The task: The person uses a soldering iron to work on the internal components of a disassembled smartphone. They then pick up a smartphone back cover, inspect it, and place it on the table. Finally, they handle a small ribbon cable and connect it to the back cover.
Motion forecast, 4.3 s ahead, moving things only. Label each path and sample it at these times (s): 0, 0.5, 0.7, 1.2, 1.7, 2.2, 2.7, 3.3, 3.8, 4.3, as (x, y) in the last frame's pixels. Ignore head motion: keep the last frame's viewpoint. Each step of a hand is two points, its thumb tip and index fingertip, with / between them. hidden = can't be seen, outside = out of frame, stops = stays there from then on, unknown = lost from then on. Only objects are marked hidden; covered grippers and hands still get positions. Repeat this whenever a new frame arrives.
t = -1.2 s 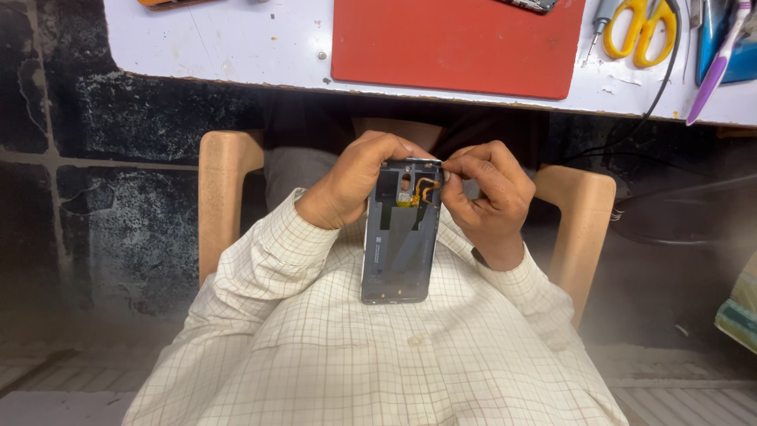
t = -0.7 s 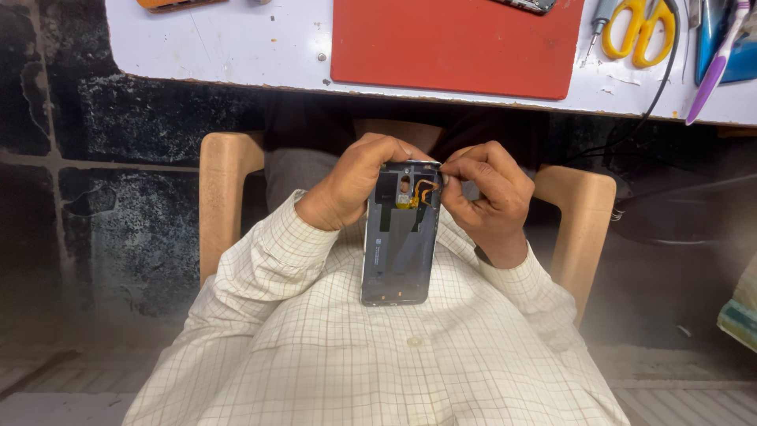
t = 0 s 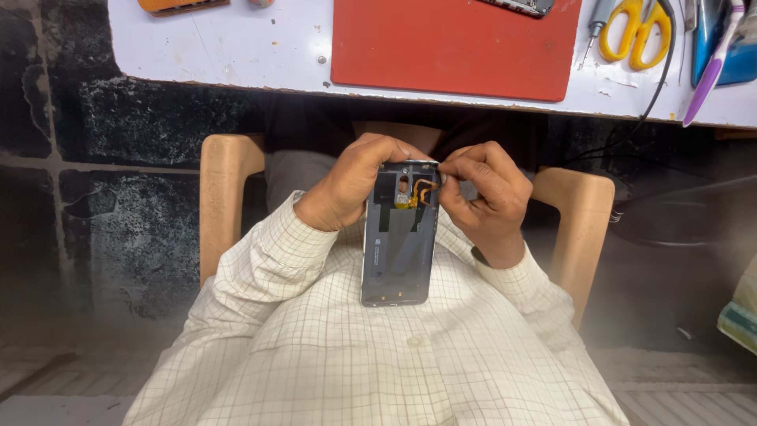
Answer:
dark smartphone back cover: (400, 233) (399, 233) (399, 233) (402, 217) (394, 208) (396, 211) (396, 213) (396, 215) (396, 214) (408, 212)
small thin metal pick: (436, 163) (436, 164) (436, 164) (452, 152) (432, 142) (429, 143) (428, 145) (429, 147) (431, 146) (443, 138)
left hand: (398, 152)/(431, 171) (398, 153)/(430, 172) (398, 152)/(430, 170) (392, 137)/(428, 151) (393, 134)/(422, 146) (392, 137)/(421, 149) (392, 138)/(422, 148) (393, 141)/(423, 151) (394, 138)/(425, 151) (399, 134)/(440, 143)
right hand: (450, 171)/(448, 162) (448, 169)/(446, 162) (448, 170)/(446, 163) (462, 154)/(465, 152) (443, 145)/(442, 141) (439, 149)/(438, 143) (440, 152)/(438, 146) (442, 154)/(438, 147) (442, 154)/(439, 147) (453, 145)/(452, 138)

